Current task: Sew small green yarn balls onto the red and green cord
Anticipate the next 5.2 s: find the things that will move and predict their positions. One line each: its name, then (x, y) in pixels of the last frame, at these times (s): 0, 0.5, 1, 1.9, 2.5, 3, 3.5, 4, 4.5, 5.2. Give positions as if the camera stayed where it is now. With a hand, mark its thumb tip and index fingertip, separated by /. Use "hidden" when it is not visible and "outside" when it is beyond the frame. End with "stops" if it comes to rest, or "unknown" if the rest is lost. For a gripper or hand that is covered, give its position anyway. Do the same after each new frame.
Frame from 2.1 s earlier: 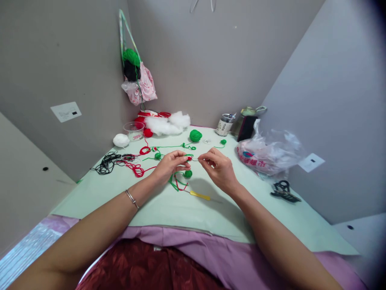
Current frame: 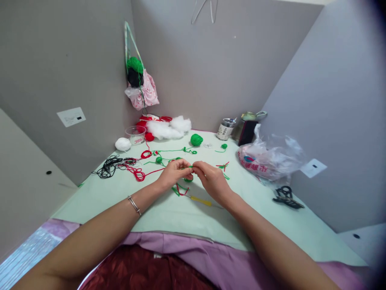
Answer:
small red and green crocheted piece: (191, 168) (188, 168) (189, 164) (193, 168) (196, 169) (197, 174) (195, 171) (194, 165) stops
sewing needle: hidden hidden (195, 164) hidden hidden (208, 158) (213, 152) (206, 157) (198, 163) (197, 164)
yellow-free short black thread: hidden (200, 171) (197, 172) (197, 182) (199, 176) (204, 167) (206, 167) hidden hidden hidden
left hand: (196, 169)/(191, 170) (193, 169)/(187, 167) (192, 164)/(187, 163) (196, 171)/(190, 169) (196, 171)/(194, 168) (198, 174)/(196, 172) (197, 171)/(195, 168) (193, 162)/(192, 166) (193, 165)/(190, 165) (192, 164)/(188, 164)
right hand: (196, 169)/(193, 170) (209, 159)/(208, 165) (200, 166)/(198, 168) (198, 170)/(197, 172) (200, 162)/(198, 166) (208, 156)/(210, 160) (215, 154)/(216, 156) (195, 169)/(197, 169) (203, 165)/(198, 165) (203, 165)/(199, 167)

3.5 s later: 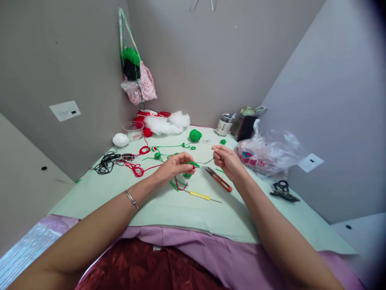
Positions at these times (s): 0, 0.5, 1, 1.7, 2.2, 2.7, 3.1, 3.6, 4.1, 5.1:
small red and green crocheted piece: (194, 166) (192, 160) (192, 159) (191, 159) (192, 160) (193, 161) (192, 162) (194, 171) (191, 165) (189, 162)
sewing needle: (212, 147) (204, 152) (196, 158) (196, 159) (197, 160) (197, 161) (201, 157) (206, 152) (211, 147) (195, 163)
yellow-free short black thread: (205, 162) hidden hidden hidden hidden hidden hidden (199, 165) (202, 161) (196, 172)
left hand: (195, 166)/(193, 163) (191, 157)/(191, 161) (192, 160)/(189, 160) (190, 159)/(186, 159) (191, 160)/(187, 160) (192, 162)/(188, 161) (192, 163)/(190, 164) (195, 167)/(190, 168) (194, 162)/(190, 162) (192, 161)/(187, 160)
right hand: (213, 149)/(215, 151) (194, 164)/(196, 164) (202, 160)/(197, 160) (201, 160)/(198, 162) (202, 161)/(199, 164) (197, 162)/(198, 163) (196, 164)/(192, 163) (208, 149)/(209, 154) (213, 149)/(213, 149) (201, 165)/(198, 169)

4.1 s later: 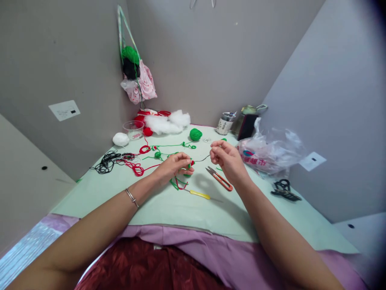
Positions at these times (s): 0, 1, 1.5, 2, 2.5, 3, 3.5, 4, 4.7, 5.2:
sewing needle: (211, 146) (195, 162) hidden hidden hidden hidden (194, 160) (194, 160) stops
yellow-free short black thread: (202, 160) (196, 171) (196, 170) (196, 168) (195, 166) (195, 164) hidden hidden hidden hidden
right hand: (212, 148)/(213, 148) (200, 164)/(198, 168) (198, 163)/(196, 165) (195, 158)/(194, 161) (195, 164)/(191, 164) (204, 156)/(204, 159) (199, 161)/(194, 162) stops

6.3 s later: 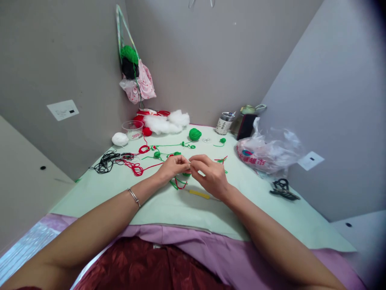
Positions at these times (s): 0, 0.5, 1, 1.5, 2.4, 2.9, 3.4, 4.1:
small red and green crocheted piece: (188, 164) (185, 160) (186, 157) (183, 160) (183, 158) (187, 161) (188, 161) (189, 162)
red-orange thread snips: (219, 181) (219, 181) (219, 181) (219, 181) (219, 175) (196, 165) stops
left hand: (194, 166)/(189, 166) (187, 158)/(182, 159) (187, 158)/(187, 154) (186, 161)/(184, 159) (186, 158)/(181, 156) (188, 158)/(183, 158) (189, 160)/(185, 159) (191, 159)/(186, 160)
right hand: (193, 165)/(191, 168) (205, 151)/(206, 154) (208, 148)/(208, 152) (207, 152)/(208, 155) (213, 168)/(215, 174) (195, 164)/(195, 172) (194, 163)/(197, 173) (193, 160)/(197, 173)

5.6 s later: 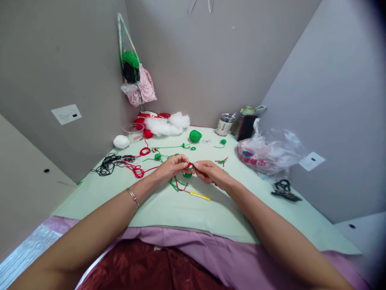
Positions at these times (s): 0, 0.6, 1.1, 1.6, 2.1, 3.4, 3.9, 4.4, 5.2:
small red and green crocheted piece: (190, 166) (190, 165) (184, 158) (147, 146) (145, 150) stops
red-orange thread snips: (203, 174) (203, 172) (214, 185) stops
yellow-free short black thread: hidden hidden (194, 170) (194, 170) (197, 168) (251, 176) stops
long black thread strand: hidden hidden hidden hidden hidden hidden hidden (113, 150) (168, 145)
left hand: (191, 164)/(188, 164) (191, 163)/(188, 163) (183, 156)/(180, 157) (146, 140)/(149, 138) (196, 169)/(193, 169) (230, 154)/(230, 155) (118, 152)/(117, 150) (122, 144)/(117, 144) (174, 138)/(173, 141)
right hand: (194, 163)/(194, 173) (195, 160)/(195, 171) (204, 178)/(208, 187) (203, 166)/(200, 169) (204, 169)/(203, 170) (202, 164)/(200, 164) (202, 167)/(200, 168) (203, 166)/(200, 167) (166, 148)/(164, 145)

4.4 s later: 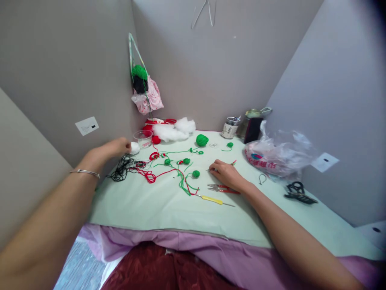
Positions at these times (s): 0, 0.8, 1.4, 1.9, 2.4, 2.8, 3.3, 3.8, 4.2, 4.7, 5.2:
long black thread strand: (127, 157) (181, 151) (235, 139) (218, 157) (214, 158) (216, 149) (181, 162) (174, 160) (196, 178) (198, 177) (195, 174)
long black thread strand: hidden hidden (235, 141) (216, 167) (211, 170) (219, 159) (240, 150) (214, 183) stops
left hand: (134, 151)/(130, 151) (187, 144)/(185, 146) (148, 157)/(146, 162) (210, 148)/(210, 147) (220, 152)/(220, 151) (202, 156)/(201, 165) (167, 137)/(169, 145) (156, 133)/(155, 143) (203, 161)/(206, 167) (205, 163)/(207, 167) (201, 160)/(204, 163)
right hand: (213, 170)/(210, 172) (179, 154)/(176, 151) (273, 106)/(276, 108) (226, 133)/(221, 138) (223, 141)/(219, 147) (239, 139)/(234, 142) (259, 134)/(264, 145) (222, 167)/(220, 170) (213, 170)/(212, 173) (210, 164)/(210, 163) (207, 158)/(209, 158)

